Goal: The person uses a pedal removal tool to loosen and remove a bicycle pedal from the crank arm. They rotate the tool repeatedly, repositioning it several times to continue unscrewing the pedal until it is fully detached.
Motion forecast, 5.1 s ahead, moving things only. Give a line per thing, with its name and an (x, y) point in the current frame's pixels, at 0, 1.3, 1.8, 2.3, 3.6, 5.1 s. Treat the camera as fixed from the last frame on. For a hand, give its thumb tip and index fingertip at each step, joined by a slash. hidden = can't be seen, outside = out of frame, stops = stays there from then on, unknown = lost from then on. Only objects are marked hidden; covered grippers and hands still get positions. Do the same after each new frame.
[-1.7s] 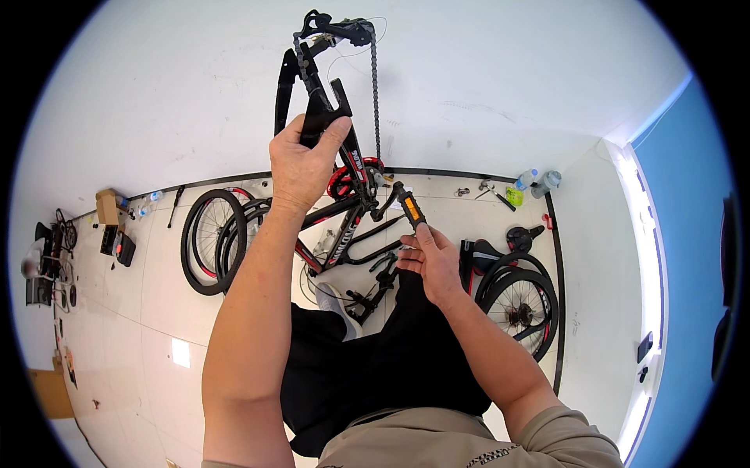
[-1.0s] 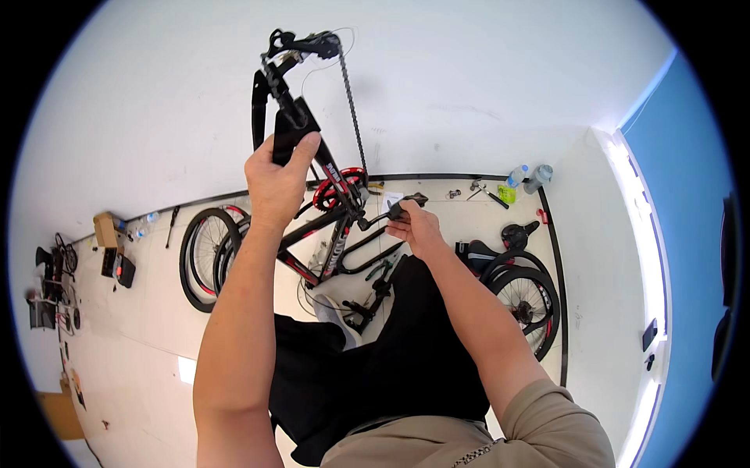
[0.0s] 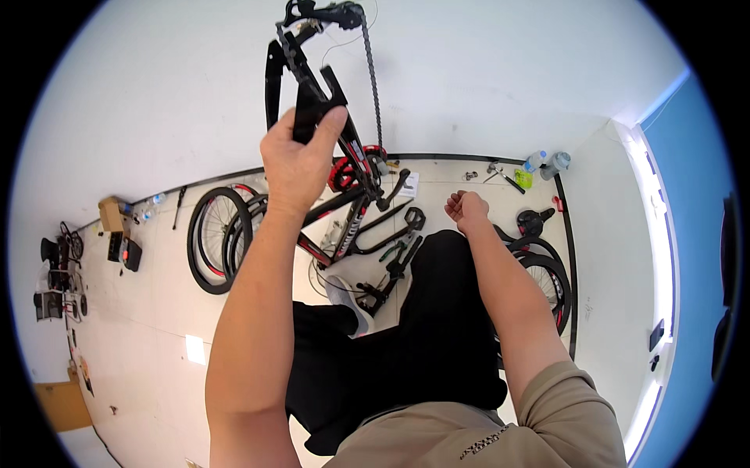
black and red bicycle frame: (362, 175) (344, 146) hidden hidden (376, 188) (391, 183)
black pedal with orange reflectors: (414, 218) (414, 218) (365, 199) (386, 193) (482, 230) (469, 218)
left hand: (348, 111)/(338, 113) (248, 72)/(245, 97) unknown
right hand: (466, 198)/(461, 193) (404, 224)/(403, 224) (365, 219)/(368, 215) (390, 216)/(390, 208) (470, 216)/(463, 218) (437, 228)/(438, 214)

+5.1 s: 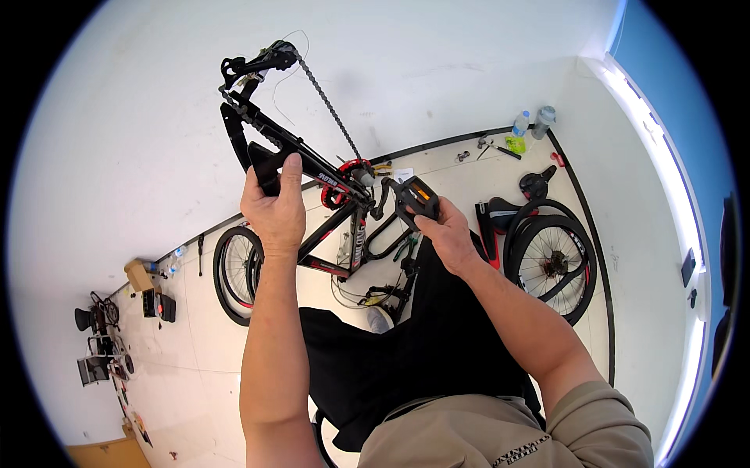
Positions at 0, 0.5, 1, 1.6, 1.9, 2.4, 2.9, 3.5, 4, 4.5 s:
right hand: (417, 217)/(416, 204) (410, 228)/(413, 204) (420, 214)/(418, 199) (423, 210)/(422, 197) (432, 203)/(442, 188) (421, 215)/(429, 196) (438, 192)/(417, 209) (445, 192)/(421, 202) (442, 197)/(423, 202) (429, 206)/(422, 209)

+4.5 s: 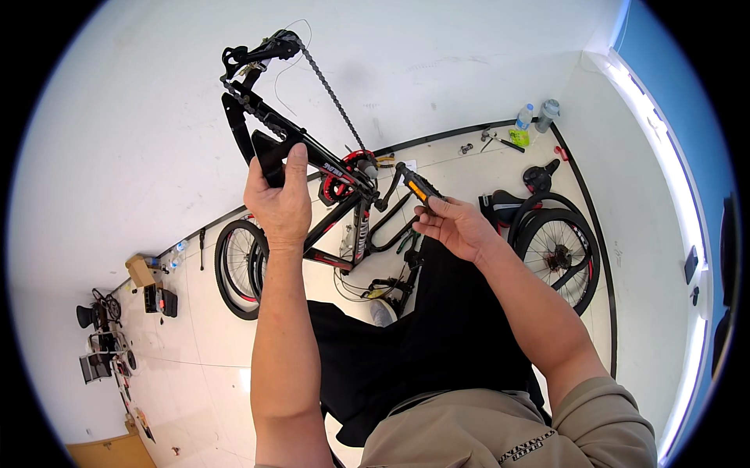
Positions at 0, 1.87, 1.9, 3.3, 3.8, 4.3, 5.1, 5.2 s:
black and red bicycle frame: (350, 181) (342, 184) (340, 184) (329, 188) (352, 183) (363, 183) stops
black pedal with orange reflectors: (422, 191) (419, 178) (419, 178) (433, 187) (495, 193) (479, 192) stops
left hand: (299, 146)/(293, 151) (303, 144)/(295, 147) (303, 145)/(296, 148) (289, 138)/(296, 156) (282, 133)/(284, 156) (272, 133)/(277, 158) (279, 131)/(283, 156) (280, 132)/(283, 155)
right hand: (434, 197)/(426, 200) (448, 185)/(428, 199) (449, 184)/(425, 200) (441, 185)/(433, 180) (495, 190)/(490, 190) (474, 193)/(474, 191) stops

